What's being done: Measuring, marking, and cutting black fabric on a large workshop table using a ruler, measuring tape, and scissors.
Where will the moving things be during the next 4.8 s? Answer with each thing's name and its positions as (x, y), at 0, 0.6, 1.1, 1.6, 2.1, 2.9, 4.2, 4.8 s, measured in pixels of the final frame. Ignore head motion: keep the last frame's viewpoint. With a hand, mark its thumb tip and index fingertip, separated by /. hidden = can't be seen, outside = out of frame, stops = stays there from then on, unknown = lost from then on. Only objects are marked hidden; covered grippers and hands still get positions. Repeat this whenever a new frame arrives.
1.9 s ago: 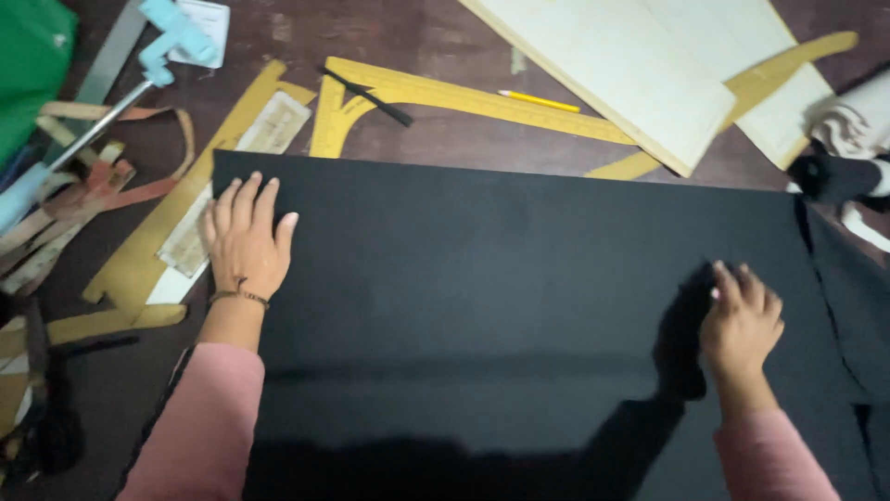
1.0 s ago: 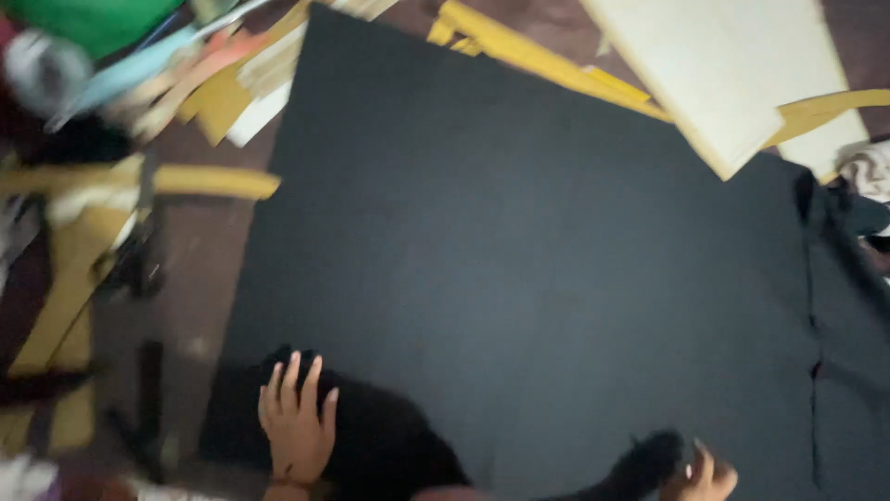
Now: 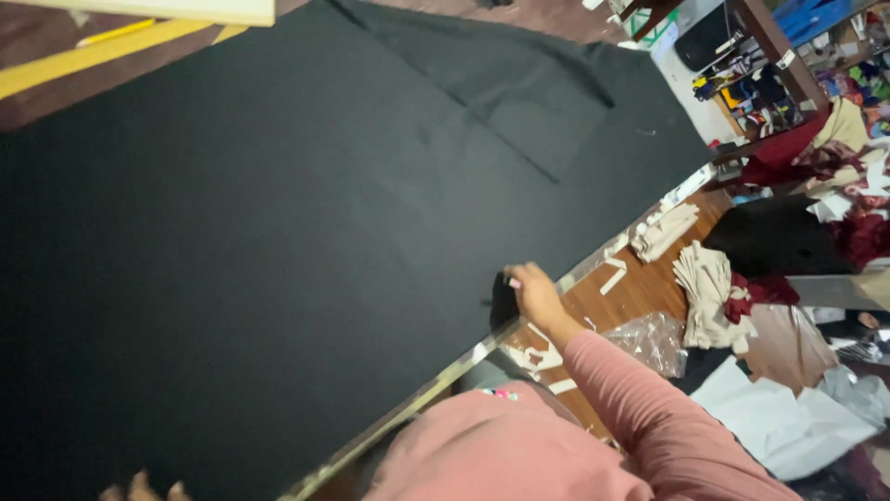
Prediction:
large black fabric sheet: (306, 209) (343, 208) (358, 207) stops
left hand: (182, 483)/(142, 466) (462, 349)/(437, 329) (467, 338)/(440, 328) (472, 351)/(444, 326) (412, 397)/(392, 379) outside outside outside
right hand: (520, 285)/(505, 272) (564, 67)/(559, 9) (658, 112)/(645, 103) (674, 170)/(654, 150) (582, 184)/(570, 160) (464, 310)/(436, 310) outside outside

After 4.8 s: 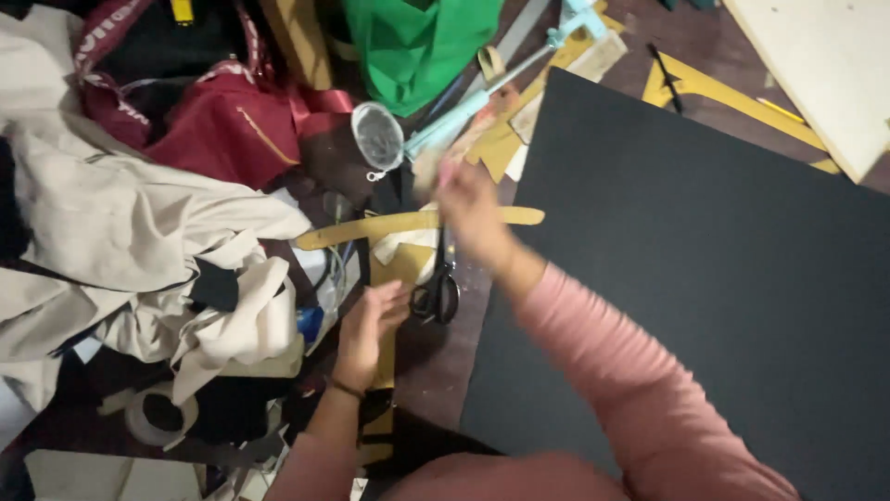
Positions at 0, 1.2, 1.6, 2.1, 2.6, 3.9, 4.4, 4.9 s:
red and cream measuring tape: (448, 170) (670, 321) (594, 388) (594, 388) (594, 388) (608, 388) outside (844, 462)
small yellow tailor's chalk: hidden hidden (310, 381) (306, 379) (290, 443) hidden hidden hidden
left hand: (369, 290)/(403, 283) (326, 479)/(329, 472) (305, 382)/(305, 371) (302, 379)/(300, 377) (302, 442)/(281, 444) (538, 476)/(538, 471) outside (606, 481)/(596, 470)
right hand: (439, 190)/(441, 192) (789, 243)/(777, 240) (683, 454)/(681, 417) (634, 473)/(636, 457) (515, 463)/(513, 450) outside/(628, 480) outside outside

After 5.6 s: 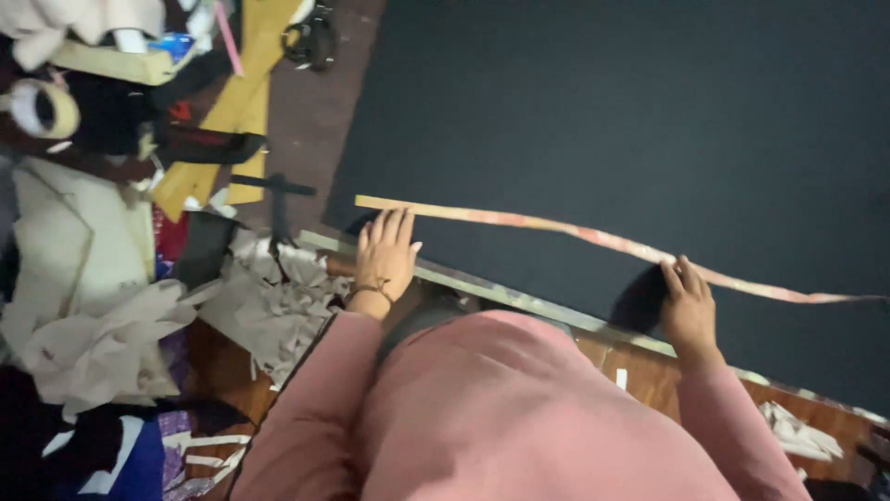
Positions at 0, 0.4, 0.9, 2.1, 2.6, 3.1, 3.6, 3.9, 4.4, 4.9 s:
red and cream measuring tape: (640, 250) (609, 280) (627, 288) (632, 292) (629, 303) (653, 307) (653, 310) (645, 300) (655, 309) (682, 322)
left hand: (418, 245)/(408, 214) (386, 243)/(382, 216) (373, 239)/(376, 217) (320, 214)/(335, 197) (296, 212)/(293, 194) (334, 255)/(361, 212) (340, 258)/(368, 214) (329, 253)/(359, 213) (405, 214)/(400, 202) (666, 339)/(685, 333)
right hand: (672, 299)/(665, 265) (656, 327)/(644, 294) (663, 321)/(652, 299) (767, 371)/(762, 330) (765, 380)/(758, 348) (759, 389)/(753, 349) (759, 392)/(752, 350) (755, 379)/(750, 342) (763, 373)/(753, 348) (772, 376)/(762, 354)

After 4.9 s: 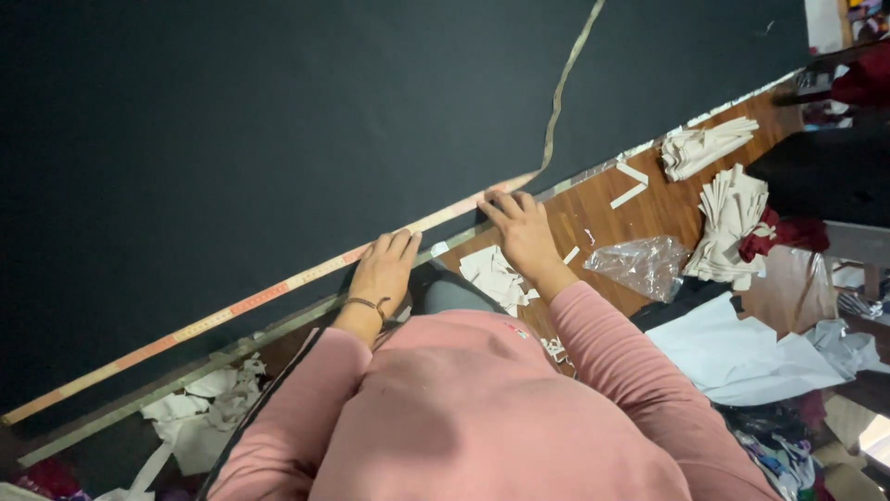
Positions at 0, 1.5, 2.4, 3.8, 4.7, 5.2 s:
red and cream measuring tape: (396, 237) (402, 231) (400, 239) outside outside outside
left hand: (402, 259)/(418, 236) (413, 253)/(419, 232) (398, 251)/(392, 241) outside outside unknown
right hand: (498, 218)/(482, 201) (432, 238)/(436, 235) (425, 226)/(431, 227) outside outside outside

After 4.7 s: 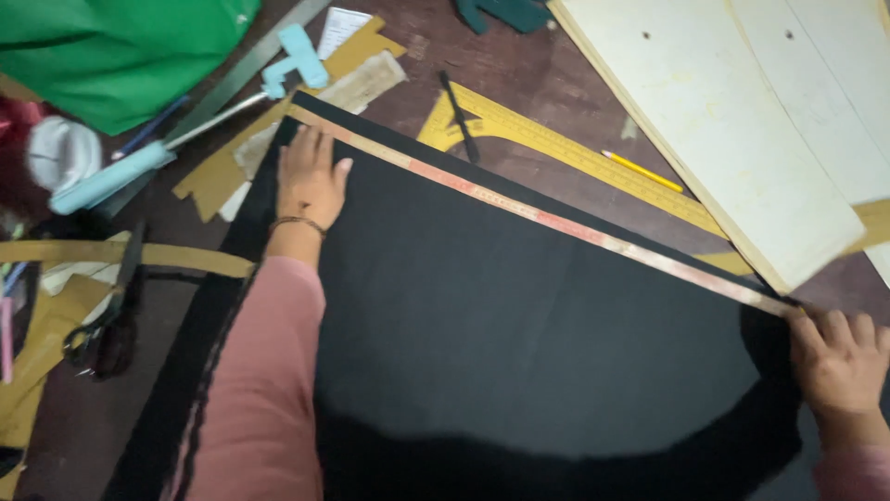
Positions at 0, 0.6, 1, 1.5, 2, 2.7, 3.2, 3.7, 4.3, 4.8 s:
red and cream measuring tape: (584, 234) (568, 240) (610, 256) (633, 267) (629, 265) (638, 270) (639, 270) (639, 270) (619, 295) (807, 70)
small yellow tailor's chalk: hidden hidden hidden (804, 326) (792, 319) (776, 310) (767, 308) (782, 335) (803, 371) hidden
right hand: (799, 320)/(786, 313) (794, 326)/(788, 320) (804, 334)/(791, 331) (801, 339)/(785, 332) (819, 310)/(803, 303) (777, 309)/(777, 301) (770, 307)/(773, 303) (777, 304)/(781, 301) (765, 376)/(783, 361) outside

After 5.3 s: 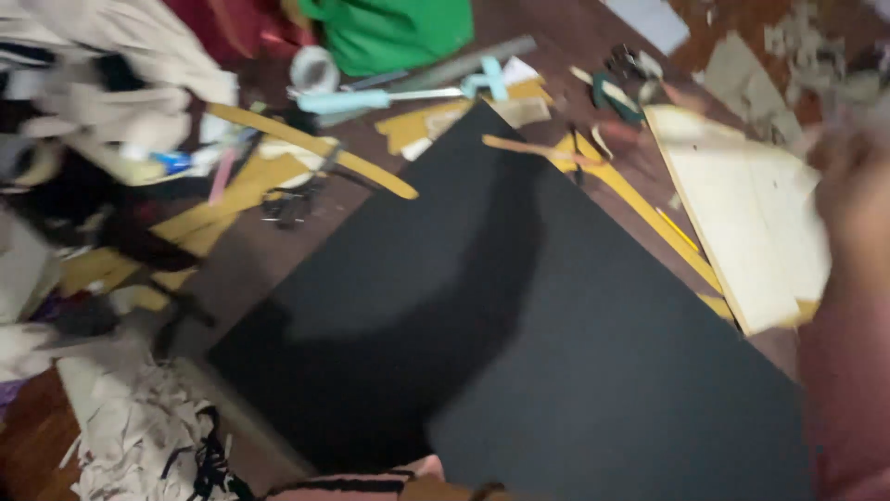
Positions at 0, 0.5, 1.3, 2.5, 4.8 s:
red and cream measuring tape: (654, 132) (599, 196) (599, 196) (599, 196) hidden
long metal ruler: hidden hidden (151, 193) (70, 240) outside
right hand: (816, 206)/(825, 203) (545, 402)/(534, 391) (328, 401)/(331, 392) (323, 401)/(323, 397) outside

